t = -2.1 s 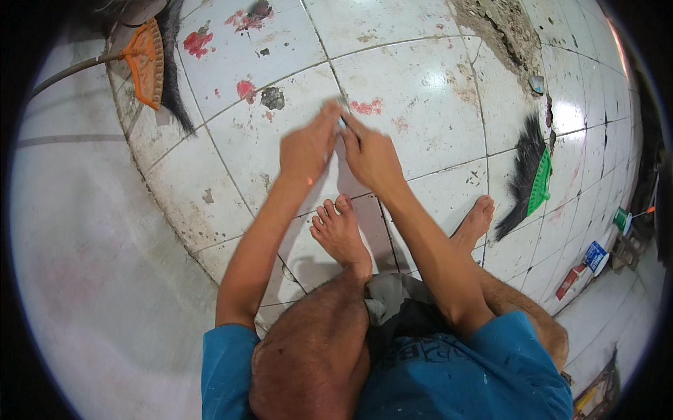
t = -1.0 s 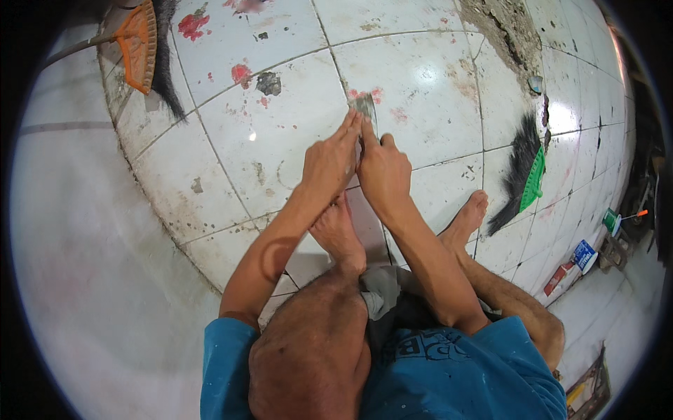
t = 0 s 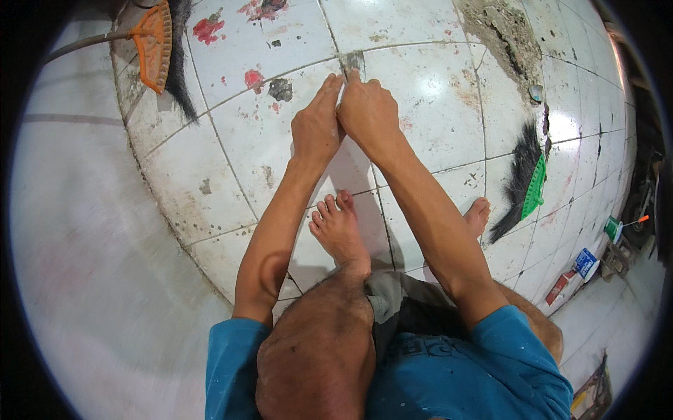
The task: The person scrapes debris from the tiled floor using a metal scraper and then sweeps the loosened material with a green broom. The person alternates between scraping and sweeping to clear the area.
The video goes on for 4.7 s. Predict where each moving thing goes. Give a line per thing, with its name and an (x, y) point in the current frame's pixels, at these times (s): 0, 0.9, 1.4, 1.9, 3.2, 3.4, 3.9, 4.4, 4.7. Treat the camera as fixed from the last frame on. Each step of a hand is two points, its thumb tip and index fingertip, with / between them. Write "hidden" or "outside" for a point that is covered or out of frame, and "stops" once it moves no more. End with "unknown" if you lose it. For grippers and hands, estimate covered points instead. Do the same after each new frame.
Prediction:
metal scraper: (353, 68) (365, 98) (324, 133) (314, 105) (304, 89) (302, 91) (313, 101) (308, 97) (306, 101)
left hand: (335, 109)/(338, 76) (363, 116)/(366, 94) (338, 155)/(323, 129) (328, 123)/(312, 98) (315, 110)/(303, 85) (310, 112)/(297, 84) (323, 119)/(314, 97) (323, 119)/(307, 94) (318, 118)/(304, 94)
right hand: (346, 95)/(352, 74) (362, 121)/(365, 108) (323, 165)/(328, 149) (305, 130)/(316, 125) (294, 108)/(309, 116) (298, 116)/(310, 121) (302, 122)/(315, 121) (306, 135)/(317, 131) (304, 121)/(312, 118)

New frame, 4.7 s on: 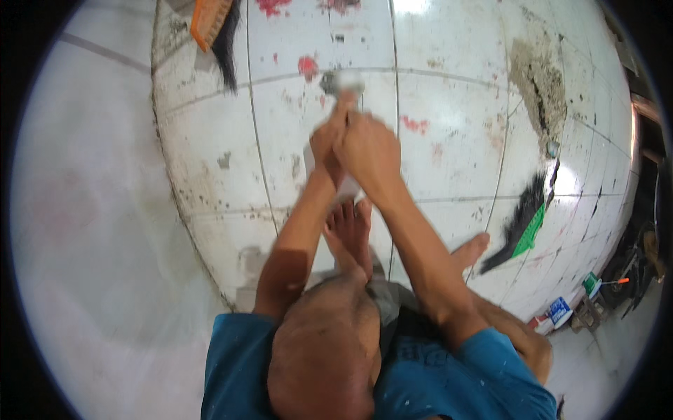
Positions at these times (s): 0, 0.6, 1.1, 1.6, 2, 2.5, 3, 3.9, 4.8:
right hand: (349, 123)/(355, 121) (347, 136)/(354, 132) (338, 125)/(350, 119) (344, 135)/(353, 139) (342, 123)/(350, 129) (344, 128)/(352, 133) (342, 131)/(351, 137) (344, 133)/(352, 140) (340, 122)/(348, 128)

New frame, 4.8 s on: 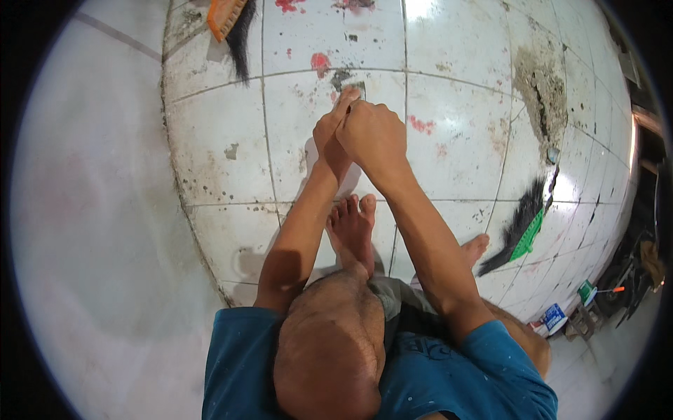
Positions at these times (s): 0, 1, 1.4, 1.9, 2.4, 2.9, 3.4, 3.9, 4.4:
metal scraper: (356, 96) (356, 103) (349, 95) (358, 115) (342, 97) (341, 99) (330, 120) (329, 94) (331, 105)
left hand: (360, 118)/(357, 97) (361, 122)/(357, 99) (351, 113)/(349, 90) (357, 128)/(354, 105) (351, 121)/(344, 97) (347, 117)/(340, 95) (339, 133)/(331, 113) (330, 115)/(329, 93) (332, 117)/(331, 96)
right hand: (350, 120)/(356, 126) (349, 120)/(357, 126) (341, 117)/(349, 124) (345, 132)/(355, 138) (336, 130)/(344, 125) (333, 126)/(342, 129) (326, 142)/(333, 140) (333, 116)/(333, 117) (336, 119)/(333, 118)

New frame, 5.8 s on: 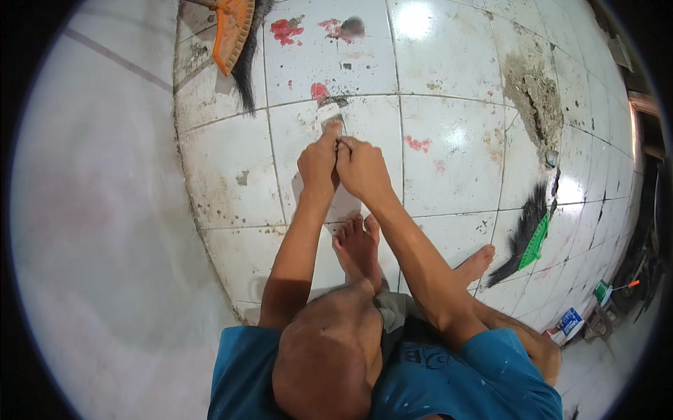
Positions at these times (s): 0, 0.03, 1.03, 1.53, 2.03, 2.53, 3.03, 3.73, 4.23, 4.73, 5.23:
metal scraper: (335, 130) (334, 129) (330, 115) (333, 126) (328, 112) (342, 124) (334, 112) (339, 122) (338, 110) (339, 123) (344, 121)
left hand: (335, 138)/(334, 122) (336, 141)/(335, 125) (333, 124)/(331, 108) (337, 135)/(333, 118) (334, 119)/(332, 103) (340, 133)/(341, 117) (333, 127)/(336, 110) (336, 135)/(339, 115) (336, 126)/(340, 105) (336, 136)/(340, 116) (339, 134)/(346, 116)
right hand: (339, 140)/(337, 145) (340, 144)/(338, 148) (340, 125)/(335, 127) (342, 139)/(338, 139) (340, 121)/(334, 124) (349, 136)/(344, 136) (344, 127)/(338, 131) (350, 134)/(339, 136) (350, 131)/(337, 132) (349, 136)/(337, 137) (352, 135)/(341, 137)

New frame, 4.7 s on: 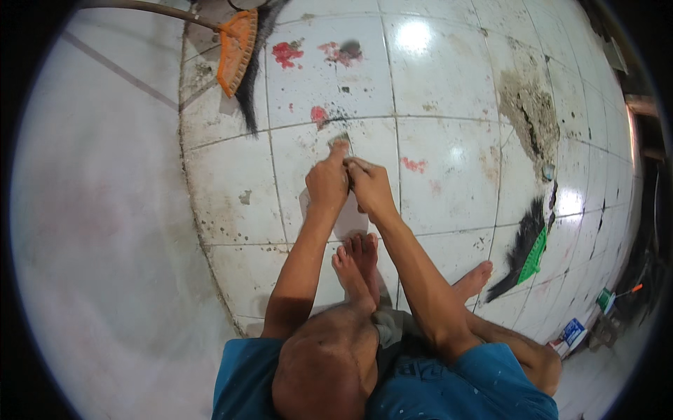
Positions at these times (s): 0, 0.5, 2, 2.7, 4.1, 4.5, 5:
metal scraper: (343, 149) (347, 147) (323, 152) (322, 144) (338, 226) (335, 214) (333, 216)
left hand: (340, 162)/(344, 141) (343, 159)/(350, 142) (321, 159)/(322, 142) (323, 150)/(322, 135) (343, 240)/(334, 214) (344, 227)/(330, 202) (342, 224)/(331, 203)
right hand: (352, 161)/(341, 162) (355, 161)/(344, 162) (330, 154)/(326, 165) (330, 154)/(328, 162) (345, 246)/(347, 236) (340, 239)/(342, 227) (333, 240)/(338, 228)

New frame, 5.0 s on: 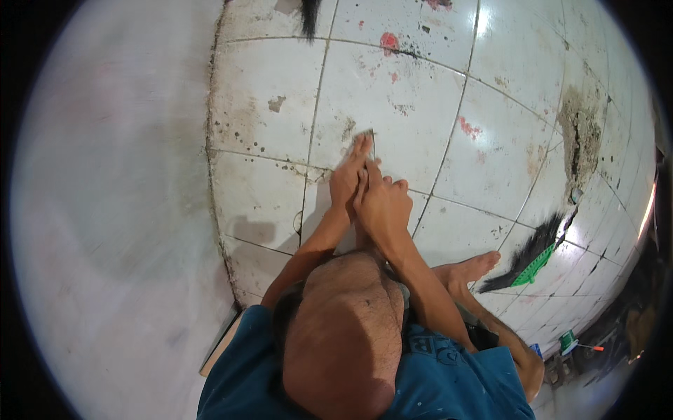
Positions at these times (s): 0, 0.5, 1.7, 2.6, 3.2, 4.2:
metal scraper: (368, 149) (365, 134) (369, 138) (372, 142) (372, 144) (400, 141)
left hand: (374, 161)/(368, 135) (372, 148)/(368, 122) (370, 149)/(371, 126) (376, 153)/(374, 129) (376, 154)/(373, 131) (393, 152)/(404, 130)
right hand: (362, 175)/(370, 164) (361, 160)/(368, 153) (363, 162)/(370, 155) (364, 164)/(371, 160) (363, 167)/(371, 161) (400, 152)/(399, 152)

